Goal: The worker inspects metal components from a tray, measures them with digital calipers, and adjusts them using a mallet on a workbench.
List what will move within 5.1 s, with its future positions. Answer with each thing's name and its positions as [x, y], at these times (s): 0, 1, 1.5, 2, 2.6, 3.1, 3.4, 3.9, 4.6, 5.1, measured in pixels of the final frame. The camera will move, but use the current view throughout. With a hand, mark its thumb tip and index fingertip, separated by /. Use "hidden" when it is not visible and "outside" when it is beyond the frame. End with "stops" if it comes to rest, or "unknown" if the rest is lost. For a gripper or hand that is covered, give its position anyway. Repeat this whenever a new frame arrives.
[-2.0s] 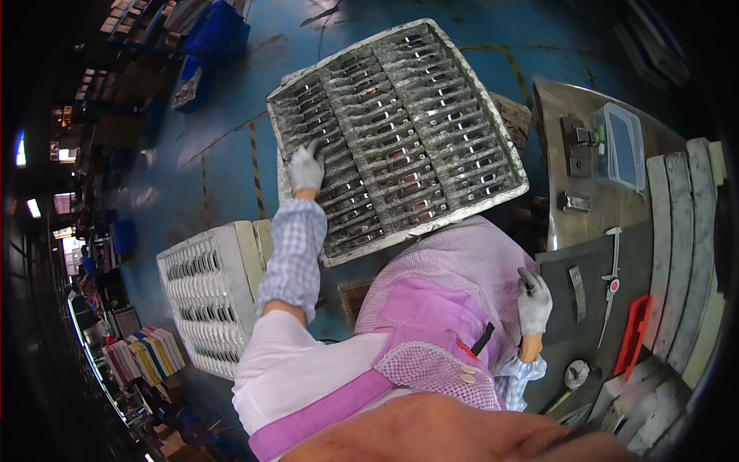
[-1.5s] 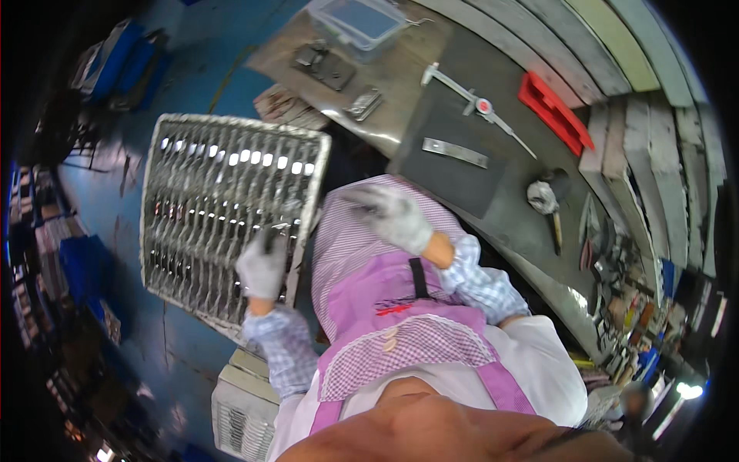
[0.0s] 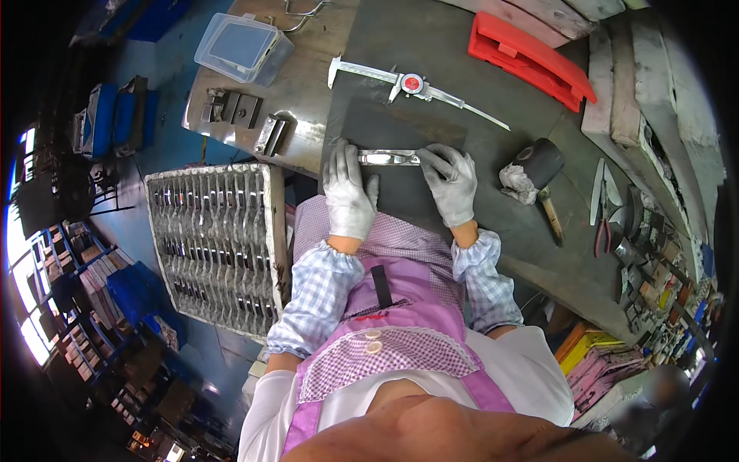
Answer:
curved chrome handle: [388, 158] [233, 302] hidden hidden hidden hidden hidden hidden hidden hidden
curved chrome handle: hidden hidden [205, 297] [328, 213] [359, 154] [392, 153] [377, 155] [236, 282] hidden hidden
curved chrome handle: hidden hidden hidden hidden hidden hidden hidden hidden [199, 286] [339, 201]
left hand: [375, 176]/[349, 145] [232, 305]/[230, 298] [210, 295]/[207, 293] [316, 211]/[315, 200] [356, 169]/[345, 144] [379, 175]/[352, 141] [375, 178]/[348, 144] [241, 285]/[242, 277] [204, 293]/[200, 290] [331, 212]/[329, 198]
right hand: [424, 164]/[422, 151] [327, 205]/[315, 199] [347, 219]/[336, 213] [325, 221]/[322, 199] [377, 156]/[379, 150] [425, 160]/[424, 148] [416, 164]/[413, 141] [343, 196]/[329, 188] [344, 212]/[335, 207] [337, 206]/[340, 191]

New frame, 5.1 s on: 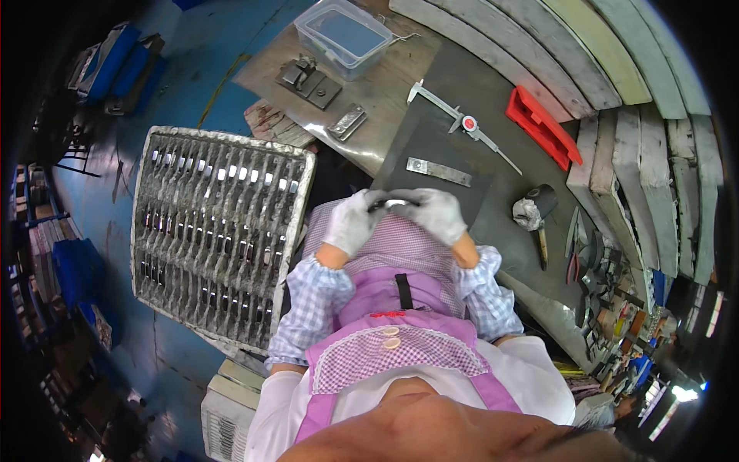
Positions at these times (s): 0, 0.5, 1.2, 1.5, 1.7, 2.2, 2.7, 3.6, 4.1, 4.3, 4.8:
curved chrome handle: [394, 202] [425, 169] [443, 176] [429, 173] [415, 193] [188, 278] hidden hidden hidden hidden hidden
curved chrome handle: hidden hidden hidden hidden hidden hidden [162, 261] [436, 169] [448, 177] [449, 178] [443, 180]
left hand: [381, 211]/[383, 197] [409, 180]/[408, 158] [427, 191]/[420, 156] [427, 190]/[422, 158] [408, 209]/[406, 185] [192, 282]/[190, 274] [170, 265]/[166, 265] [397, 185]/[397, 169] [427, 191]/[426, 156] [431, 192]/[428, 157] [440, 198]/[435, 163]
right hand: [397, 205]/[396, 194] [446, 175]/[443, 169] [465, 191]/[469, 178] [450, 189]/[450, 170] [423, 197]/[416, 187] [387, 198]/[376, 188] [396, 210]/[384, 204] [454, 173]/[450, 167] [471, 188]/[472, 179] [470, 191]/[472, 182] [455, 190]/[452, 172]

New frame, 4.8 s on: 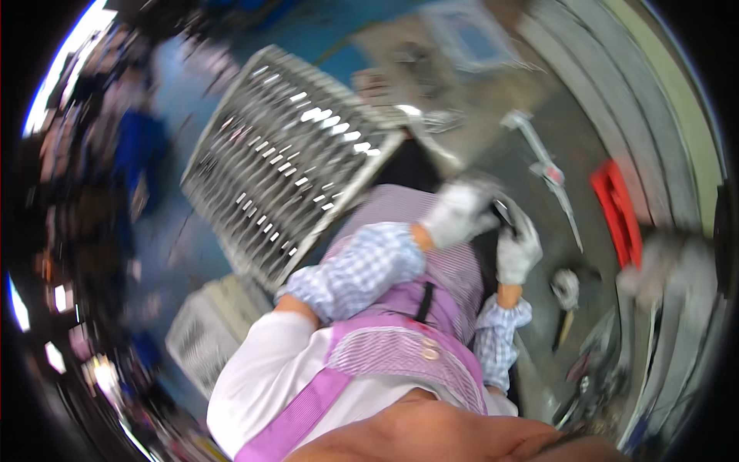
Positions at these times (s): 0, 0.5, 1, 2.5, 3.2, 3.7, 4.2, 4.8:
caliper with red dial: [553, 174] [553, 174] [553, 174] [570, 172] [590, 190] stops
curved chrome handle: [500, 210] [230, 191] hidden hidden hidden hidden hidden hidden
curved chrome handle: hidden hidden [210, 167] [475, 103] [485, 223] [494, 189] [504, 203] [498, 213]
curved chrome handle: hidden hidden [201, 165] [481, 130] [518, 141] stops
curved chrome handle: hidden hidden [196, 162] [484, 122] [522, 131] stops
left hand: [489, 226]/[498, 190] [231, 196]/[231, 188] [221, 170]/[212, 162] [447, 128]/[444, 109] [480, 231]/[484, 219] [468, 193]/[480, 168] [483, 206]/[491, 174] [486, 219]/[494, 189]
right hand: [508, 225]/[512, 206] [420, 204]/[409, 189] [423, 223]/[415, 214] [563, 178]/[568, 175] [492, 232]/[497, 214] [507, 199]/[507, 192] [521, 224]/[525, 216] [490, 215]/[489, 200]

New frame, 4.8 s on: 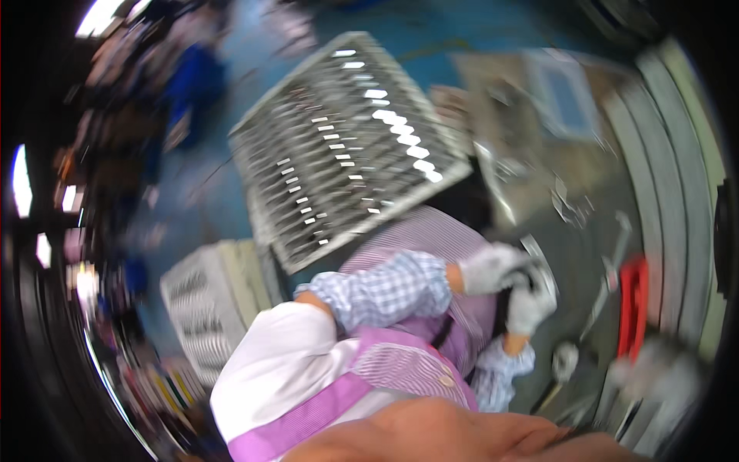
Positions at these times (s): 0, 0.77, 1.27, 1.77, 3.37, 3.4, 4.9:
curved chrome handle: [525, 275] [274, 153] hidden hidden hidden hidden hidden
curved chrome handle: [566, 214] hidden hidden [539, 251] [519, 272] [511, 263] hidden
curved chrome handle: [575, 208] [575, 208] [575, 208] [575, 208] [575, 208] [575, 208] [537, 256]
left hand: [513, 278]/[528, 251] [283, 157]/[286, 150] [477, 218]/[491, 202] [499, 242]/[512, 230] [499, 273]/[516, 245] [485, 267]/[502, 242] [491, 255]/[511, 237]
right hand: [517, 274]/[520, 259] [553, 169]/[553, 155] [586, 251]/[590, 241] [543, 267]/[543, 259] [510, 273]/[515, 255] [500, 265]/[503, 247] [539, 272]/[542, 261]

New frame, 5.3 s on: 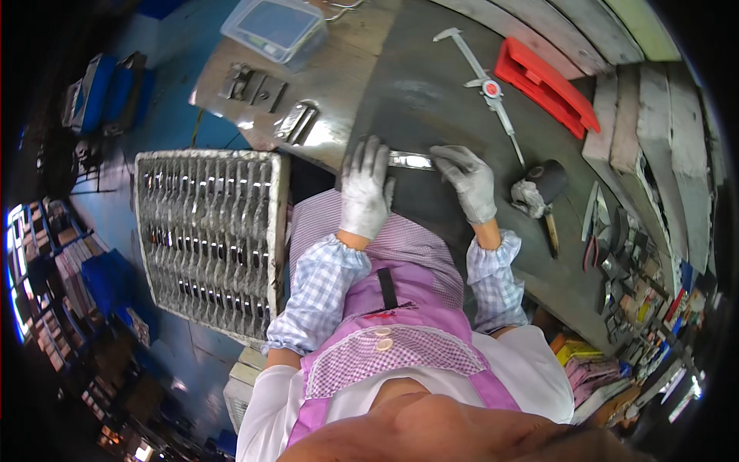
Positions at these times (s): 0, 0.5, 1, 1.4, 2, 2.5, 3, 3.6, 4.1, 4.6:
dirty gray foam tray of metal parts: [210, 238] [210, 238] [210, 238] [210, 238] [202, 242] [201, 262] [251, 364] [310, 435] [292, 417] [218, 381]
curved chrome handle: [410, 161] [420, 156] [340, 215] [167, 289] hidden hidden hidden hidden hidden hidden
left hand: [388, 178]/[382, 145] [394, 174]/[381, 142] [346, 217]/[339, 189] [173, 281]/[171, 276] [195, 302]/[183, 310] [211, 311]/[205, 305] [313, 418]/[305, 411] [387, 443]/[378, 434] [357, 437]/[364, 431] [240, 276]/[233, 266]
right hand: [439, 163]/[436, 150] [441, 176]/[442, 159] [373, 196]/[357, 184] [345, 217]/[331, 210] [312, 148]/[326, 131] [285, 147]/[279, 144] [262, 217]/[253, 218] [330, 392]/[309, 394] [305, 308]/[298, 308] [342, 122]/[327, 120]

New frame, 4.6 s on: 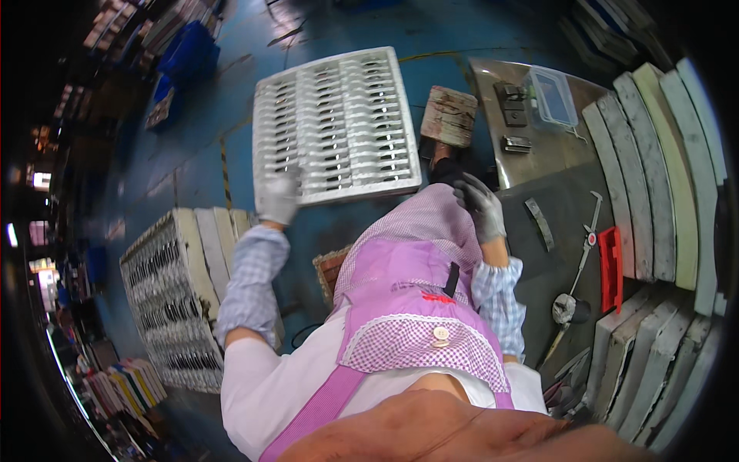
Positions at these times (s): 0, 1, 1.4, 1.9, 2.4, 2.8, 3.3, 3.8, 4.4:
curved chrome handle: hidden [380, 184] [380, 184] [392, 171] [472, 209] [531, 210] [533, 227] [534, 225] [387, 160]
left hand: [289, 191]/[293, 181] [384, 200]/[392, 182] [388, 198]/[394, 181] [401, 187]/[397, 171] [462, 211]/[466, 202] [506, 205]/[512, 195] [516, 230]/[531, 198] [517, 230]/[532, 199] [388, 158]/[391, 156]
right hand: [467, 189]/[460, 178] [406, 161]/[408, 174] [401, 171]/[396, 186] [425, 157]/[421, 156] [489, 210]/[491, 199] [544, 222]/[542, 218] [544, 250]/[550, 244] [538, 246]/[551, 239] [591, 257]/[605, 254]

